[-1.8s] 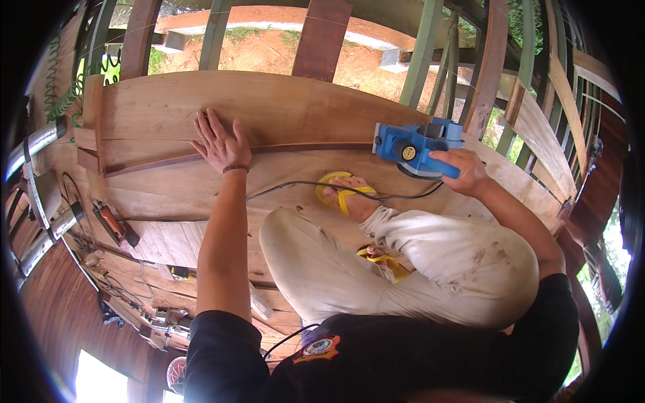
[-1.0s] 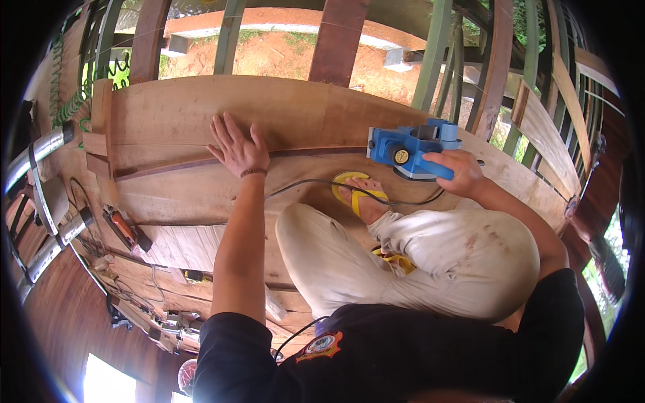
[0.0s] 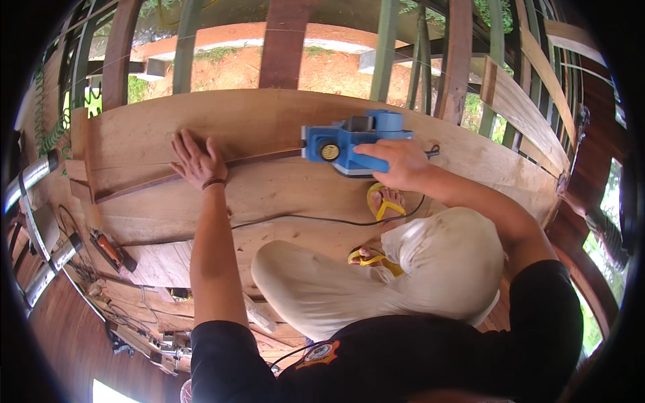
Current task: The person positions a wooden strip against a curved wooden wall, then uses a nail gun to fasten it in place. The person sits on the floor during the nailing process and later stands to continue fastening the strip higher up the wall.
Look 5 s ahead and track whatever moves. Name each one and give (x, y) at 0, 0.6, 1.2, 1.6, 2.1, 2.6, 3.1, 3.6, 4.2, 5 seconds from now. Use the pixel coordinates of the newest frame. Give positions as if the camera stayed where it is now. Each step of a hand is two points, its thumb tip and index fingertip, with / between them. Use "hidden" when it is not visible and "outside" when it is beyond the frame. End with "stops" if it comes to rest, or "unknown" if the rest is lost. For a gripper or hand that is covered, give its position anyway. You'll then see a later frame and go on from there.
blue electric planer: (355, 144) (454, 148) (425, 148) (402, 148) (383, 149) (365, 148) (402, 146) (442, 152) (400, 153) (376, 140)
long thin dark wooden strip: (262, 157) (278, 155) (273, 157) (268, 159) (267, 158) (266, 158) (272, 154) (271, 157) (269, 160) (240, 163)
right hand: (377, 171)/(357, 150) (478, 173)/(468, 151) (455, 168)/(442, 151) (433, 169)/(418, 152) (414, 171)/(396, 154) (390, 173)/(369, 156) (433, 171)/(417, 149) (469, 173)/(456, 156) (429, 174)/(413, 158) (346, 185)/(326, 162)

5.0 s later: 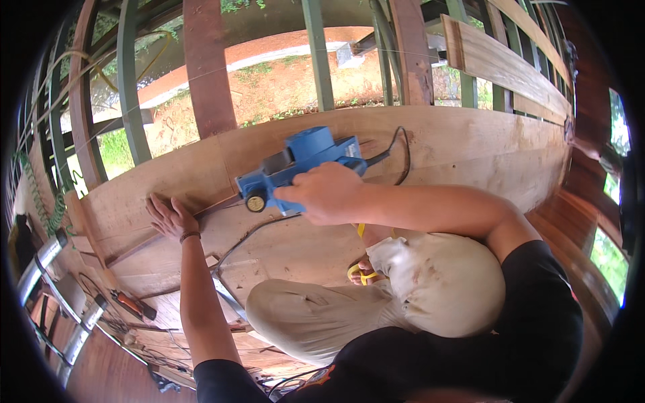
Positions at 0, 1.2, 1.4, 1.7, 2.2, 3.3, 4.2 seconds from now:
blue electric planer: (299, 171) (236, 189) (197, 259) (191, 296) (194, 304) (188, 303) (188, 303)
long thin dark wooden strip: (220, 206) (154, 270) (154, 270) (154, 270) hidden (177, 376) outside
left hand: (172, 196)/(150, 193) (285, 257)/(256, 272) (298, 253)/(259, 270) (296, 249)/(258, 268) (291, 253)/(263, 265) (391, 401)/(385, 381) outside
right hand: (308, 213)/(281, 195) (246, 198)/(213, 188) (189, 275)/(169, 270) (184, 315)/(172, 312) (188, 314)/(171, 305) unknown

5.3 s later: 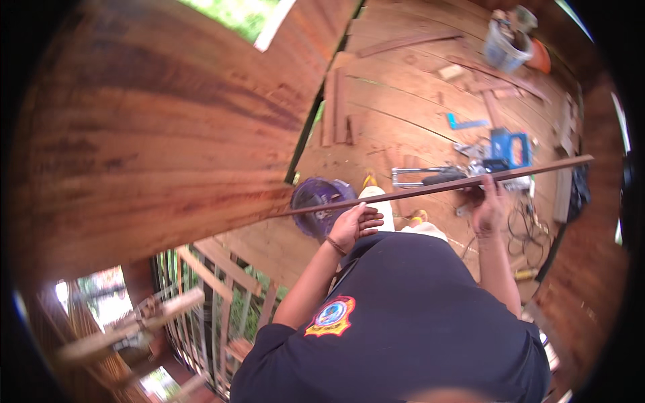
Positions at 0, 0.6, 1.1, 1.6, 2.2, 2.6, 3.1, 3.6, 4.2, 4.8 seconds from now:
long thin dark wooden strip: (423, 190) (267, 75) (172, 122) (143, 159) (63, 214) (40, 219) (28, 239) (29, 244) (36, 249) (36, 250)
left hand: (363, 205)/(375, 210) (290, 134)/(286, 128) (188, 124)/(191, 120) (147, 157)/(161, 151) (59, 201)/(60, 200) unknown
right hand: (487, 176)/(482, 174) outside (260, 105)/(258, 103) (291, 128)/(269, 130) (192, 178)/(181, 177) (77, 202)/(74, 201) (34, 227)/(30, 223) (37, 228)/(30, 225) (48, 235)/(39, 230) (47, 240)/(37, 230)

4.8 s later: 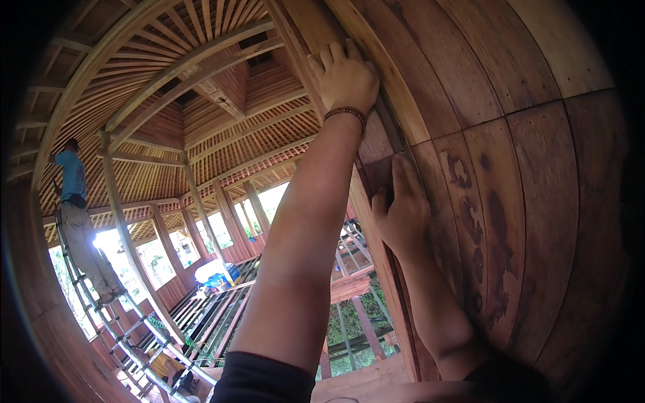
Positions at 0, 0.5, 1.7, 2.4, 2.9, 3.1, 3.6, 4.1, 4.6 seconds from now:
long thin dark wooden strip: (392, 136) (393, 134) (396, 137) (398, 132) (414, 135) (422, 134) (430, 94) (437, 98) (431, 99)
left hand: (364, 61)/(346, 39) (361, 66)/(347, 44) (377, 109)/(356, 57) (384, 106)/(358, 60) (394, 100)/(379, 74) (398, 93)/(383, 68) (409, 94)/(395, 65) (402, 94)/(393, 61) (396, 99)/(386, 69)
right hand: (385, 188)/(398, 156) (385, 188)/(400, 155) (384, 189)/(397, 155) (389, 189)/(403, 151) (407, 181)/(416, 145) (419, 169)/(424, 136) (387, 58)/(388, 37) (392, 60)/(390, 38) (388, 63)/(387, 38)

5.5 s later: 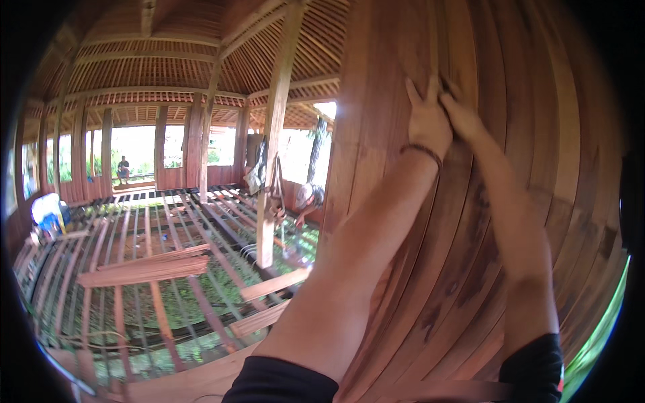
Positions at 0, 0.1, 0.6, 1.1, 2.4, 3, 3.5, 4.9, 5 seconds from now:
long thin dark wooden strip: (445, 146) (444, 149) (418, 167) (416, 164) hidden hidden hidden hidden hidden
left hand: (437, 115)/(436, 85) (436, 113)/(430, 89) (425, 121)/(435, 93) (420, 123)/(433, 89) outside unknown
right hand: (439, 91)/(441, 74) (436, 88)/(441, 72) (431, 229)/(436, 210) (394, 285)/(402, 266) outside outside outside (138, 339)/(140, 341) (131, 335)/(132, 338)

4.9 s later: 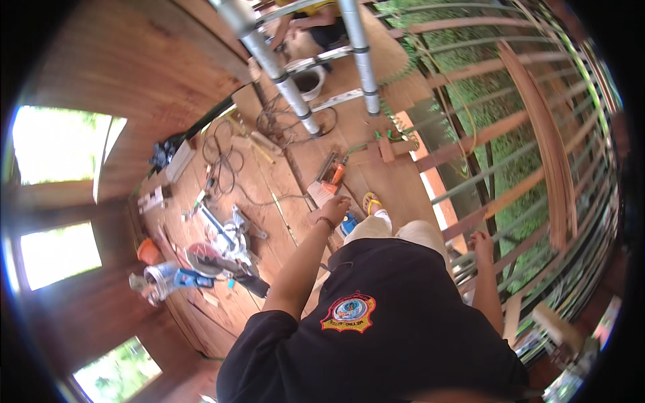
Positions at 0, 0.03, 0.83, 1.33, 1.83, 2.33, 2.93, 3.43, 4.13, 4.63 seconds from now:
orange nail gun: (334, 173) (334, 173) (334, 173) (334, 173) (335, 175) (348, 173) (383, 133) (390, 154) (377, 161) (365, 141)
left hand: (345, 208)/(345, 204) (345, 204)/(346, 201) (384, 244)/(384, 244) (412, 213)/(405, 214) (405, 222)/(401, 221) (402, 223)/(400, 223) (404, 217)/(401, 219) (399, 209)/(399, 211) (359, 180)/(374, 187) (359, 167)/(354, 161)
right hand: (471, 240)/(468, 240) (475, 227)/(473, 226) (417, 108)/(418, 111) (372, 166)/(372, 162) (341, 172)/(341, 172) (360, 171)/(358, 171) (396, 134)/(393, 132) (400, 152)/(402, 151) (387, 168)/(381, 167) (380, 160)/(375, 153)

